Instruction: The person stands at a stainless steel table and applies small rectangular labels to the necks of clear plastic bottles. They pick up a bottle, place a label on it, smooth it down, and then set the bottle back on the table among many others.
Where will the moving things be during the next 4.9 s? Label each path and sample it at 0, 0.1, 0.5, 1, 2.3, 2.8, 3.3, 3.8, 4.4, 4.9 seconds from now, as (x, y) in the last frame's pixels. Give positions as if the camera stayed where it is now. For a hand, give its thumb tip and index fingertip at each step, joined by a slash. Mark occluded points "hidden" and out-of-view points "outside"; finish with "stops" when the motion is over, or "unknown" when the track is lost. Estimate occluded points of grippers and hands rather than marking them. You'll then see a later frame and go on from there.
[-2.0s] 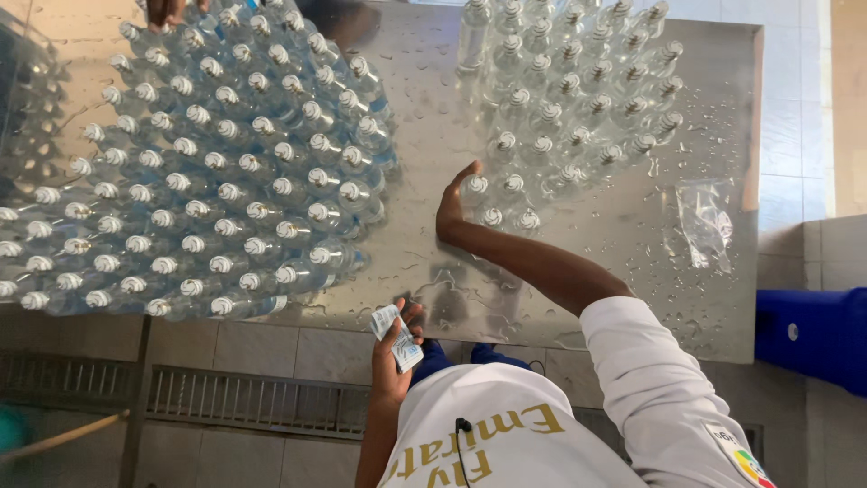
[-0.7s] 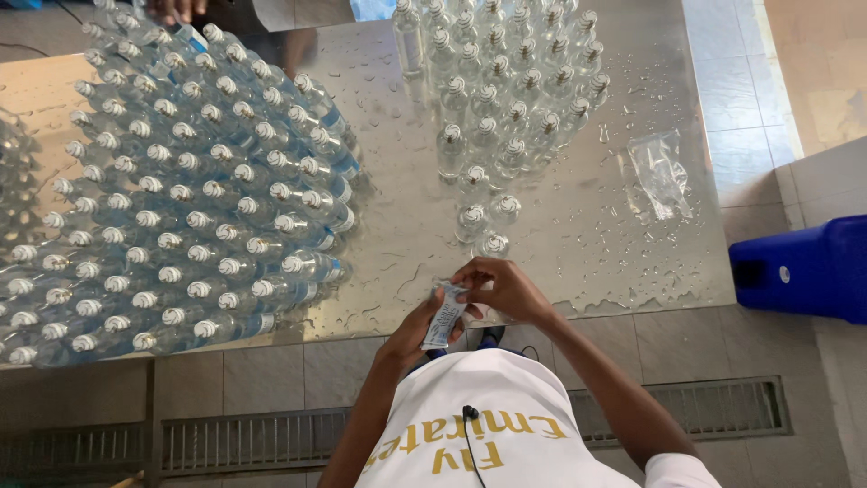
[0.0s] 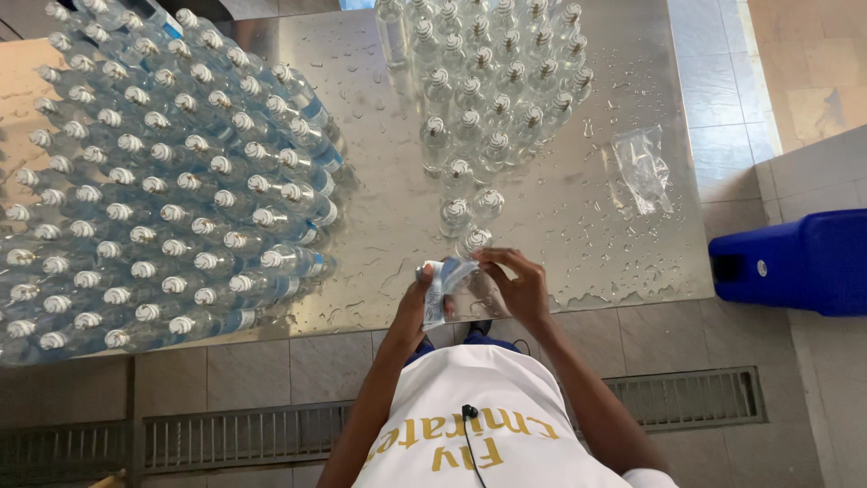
stack of blue and white labels: (435, 298) (431, 283) (436, 281) (446, 275) (405, 319) (381, 327) (335, 356) (338, 336) (386, 312) (412, 319)
clear bottle with white cap: (475, 243) (475, 243) (475, 243) (476, 245) (473, 251) (434, 266) (313, 233) stops
clear bottle with white cap: (455, 214) (455, 214) (455, 214) (455, 214) (455, 214) (455, 214) (455, 214) (455, 214) (446, 247) (437, 251)
blue and white sleeve label: (458, 274) (466, 250) (473, 242) (475, 246) (469, 257) (434, 271) (324, 239) stops
left hand: (426, 265)/(454, 270) (415, 253)/(442, 249) (423, 256)/(444, 240) (440, 250)/(452, 238) (391, 296)/(404, 282) (364, 303)/(379, 290) (310, 338)/(330, 317) (317, 315)/(342, 299) (373, 283)/(410, 279) (408, 285)/(431, 311)
right hand: (480, 265)/(475, 256) (492, 239)/(486, 232) (494, 238)/(491, 228) (467, 260)/(481, 225) (455, 269)/(473, 255) (424, 283)/(442, 248) (327, 256)/(330, 221) (426, 256)/(466, 236) (432, 267)/(459, 247) (426, 307)/(428, 288)

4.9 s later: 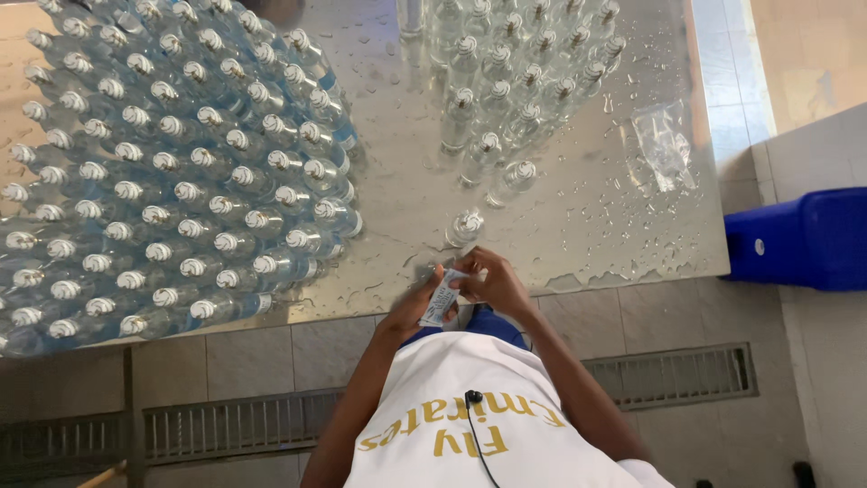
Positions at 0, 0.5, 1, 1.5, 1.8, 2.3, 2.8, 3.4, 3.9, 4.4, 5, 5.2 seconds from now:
stack of blue and white labels: (440, 300) (443, 317) (424, 300) (428, 281) (425, 278) (411, 278) (395, 295) (392, 308) (404, 294) (390, 297) (371, 332) (373, 334)
clear bottle with white cap: (465, 228) (465, 228) (465, 228) (465, 228) (469, 226) (465, 229) (461, 227) (460, 227) (460, 229) (455, 226) (373, 199) (356, 193)
blue and white sleeve label: (454, 281) (454, 289) (458, 236) (467, 227) (468, 228) (463, 234) (457, 233) (456, 233) (456, 234) (452, 232) (377, 207) (361, 203)
left hand: (436, 264)/(459, 291) (433, 275)/(466, 286) (399, 273)/(437, 263) (406, 253)/(441, 243) (401, 250)/(438, 242) (387, 251)/(426, 242) (370, 271)/(406, 259) (366, 285)/(401, 270) (380, 268)/(415, 258) (366, 271)/(400, 261) (340, 315)/(373, 295) (342, 317)/(375, 297)
right hand: (454, 287)/(455, 267) (462, 275)/(461, 269) (474, 223)/(470, 218) (486, 227)/(481, 214) (468, 246)/(476, 200) (464, 249)/(469, 211) (458, 249)/(466, 220) (455, 250)/(464, 224) (449, 253)/(462, 206) (441, 249)/(459, 222) (368, 223)/(382, 184) (355, 225)/(367, 173)

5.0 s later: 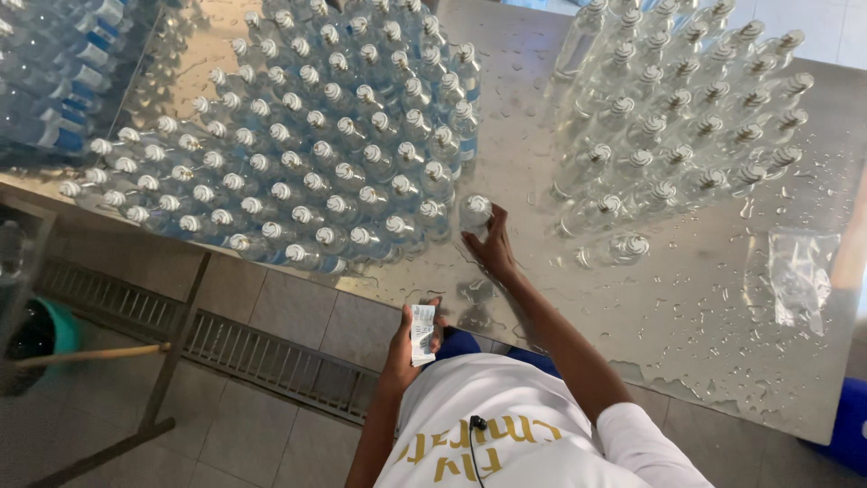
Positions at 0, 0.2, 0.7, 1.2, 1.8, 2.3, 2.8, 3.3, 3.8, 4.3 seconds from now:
stack of blue and white labels: (423, 333) (424, 337) (482, 313) (516, 311) (534, 335) (528, 330) (520, 319) (516, 321) stops
clear bottle with white cap: (619, 251) (619, 251) (620, 255) (583, 276) (587, 270) stops
blue and white sleeve label: hidden hidden hidden hidden (565, 319) (558, 319) (597, 265) (602, 271) (603, 270) (596, 272)
left hand: (403, 306)/(437, 300) (403, 309)/(438, 303) (473, 281)/(506, 287) (512, 275)/(546, 288) (546, 300)/(565, 333) (531, 288)/(557, 317) (515, 284)/(547, 296) (513, 287)/(543, 297) (512, 288)/(542, 297) (507, 291)/(536, 298)
right hand: (460, 234)/(487, 203) (449, 231)/(479, 189) (581, 259)/(637, 253) (550, 294)/(603, 268) (552, 326)/(559, 306) (562, 309)/(564, 302) (602, 260)/(606, 252) (605, 275)/(610, 262) (592, 285)/(603, 257) (577, 289)/(595, 250)

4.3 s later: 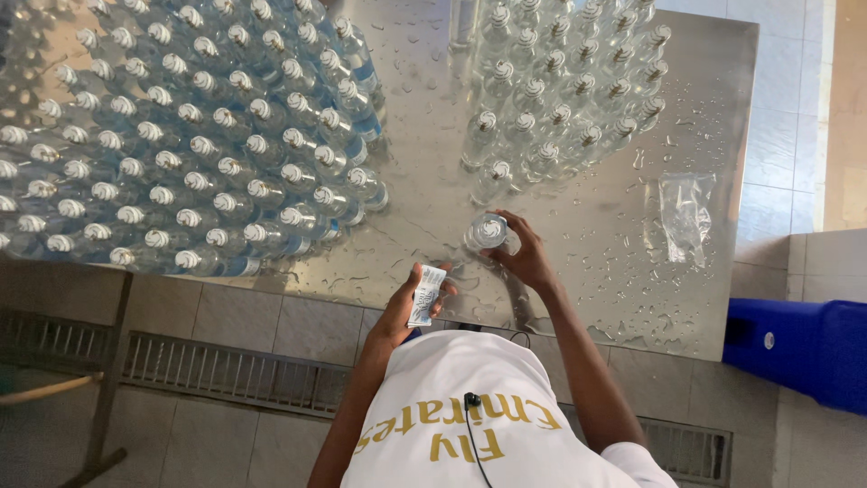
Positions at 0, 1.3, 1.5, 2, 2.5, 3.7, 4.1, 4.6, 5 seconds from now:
stack of blue and white labels: (425, 296) (411, 308) (407, 305) (375, 310) (366, 311) (427, 319) (438, 330) (427, 328) (414, 307)
clear bottle with white cap: (488, 233) (485, 234) (483, 232) (453, 217) (381, 136) stops
blue and white sleeve label: (488, 233) (481, 237) (480, 235) (452, 221) (385, 149) stops
blue and white sleeve label: hidden hidden hidden hidden hidden hidden (452, 312) (447, 311) (451, 250)
left hand: (414, 264)/(448, 267) (397, 277)/(431, 277) (391, 275)/(426, 275) (357, 282)/(393, 278) (349, 283)/(385, 279) (424, 286)/(454, 297) (442, 301)/(465, 315) (432, 283)/(461, 307) (400, 276)/(437, 278)
right hand: (483, 253)/(495, 212) (476, 255)/(487, 224) (466, 259)/(487, 221) (436, 233)/(468, 207) (381, 166)/(406, 128) (461, 301)/(471, 284) (453, 313)/(460, 295) (462, 294)/(460, 287) (470, 240)/(467, 236)

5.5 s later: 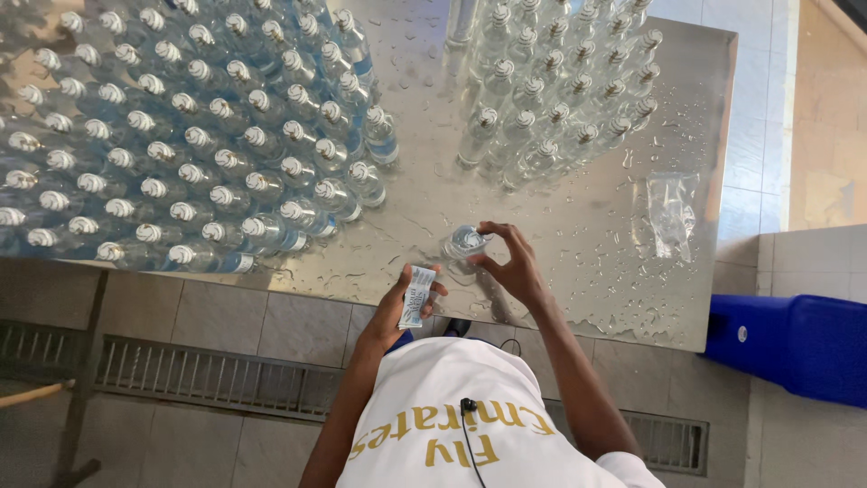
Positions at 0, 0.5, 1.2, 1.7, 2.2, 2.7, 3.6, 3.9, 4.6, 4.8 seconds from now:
stack of blue and white labels: (416, 297) (411, 301) (398, 308) (391, 312) (387, 313) (387, 309) (370, 305) (360, 306) (370, 302) (386, 301)
clear bottle with white cap: (465, 244) (465, 243) (468, 241) (467, 242) (466, 243) (465, 244) (458, 232) (413, 167) (380, 155) (380, 155)
blue and white sleeve label: (466, 241) (465, 243) (462, 244) (461, 245) (460, 244) (461, 245) (454, 234) (413, 175) (384, 169) (384, 169)
left hand: (404, 265)/(439, 267) (399, 269)/(433, 270) (383, 278)/(417, 275) (378, 282)/(412, 279) (372, 284)/(407, 281) (374, 278)/(408, 276) (359, 274)/(393, 275) (346, 276)/(381, 274) (357, 272)/(392, 271) (374, 271)/(408, 273)
right hand: (472, 258)/(482, 226) (463, 260)/(473, 218) (454, 261)/(469, 219) (447, 268)/(463, 219) (447, 260)/(470, 212) (438, 257)/(466, 215) (445, 247)/(474, 216) (401, 187)/(427, 152) (493, 186)/(536, 179) (503, 177)/(542, 171)

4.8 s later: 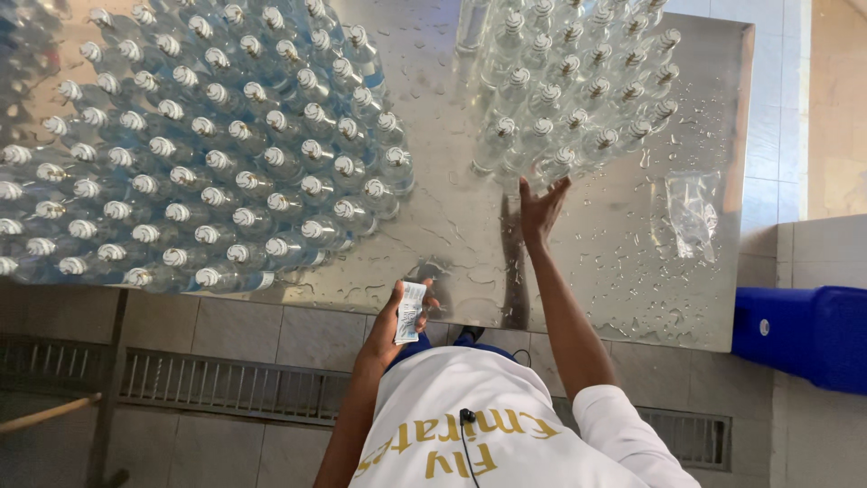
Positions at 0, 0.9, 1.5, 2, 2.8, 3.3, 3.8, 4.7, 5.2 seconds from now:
stack of blue and white labels: (409, 312) (455, 320) (459, 326) (444, 322) (430, 309) (432, 304) (426, 307) (416, 315) (404, 318)
clear bottle with white cap: (555, 165) (555, 165) (555, 165) (555, 165) (555, 165) (555, 165) (489, 241) (485, 241) (453, 190)
blue and white sleeve label: hidden (467, 304) (466, 310) (459, 302) (492, 244) (491, 241) (491, 242) (479, 246) (452, 198)
left hand: (397, 283)/(430, 282) (451, 290)/(478, 301) (463, 286)/(487, 312) (437, 280)/(473, 300) (414, 276)/(451, 276) (417, 272)/(453, 272) (410, 277)/(445, 274) (397, 284)/(433, 279) (387, 288)/(423, 283)
right hand: (520, 181)/(560, 174) (469, 315)/(478, 285) (475, 304)/(475, 285) (475, 285)/(471, 281) (512, 234)/(508, 232) (499, 265)/(501, 219) (485, 261)/(497, 207) (470, 266)/(484, 218) (438, 210)/(461, 177)

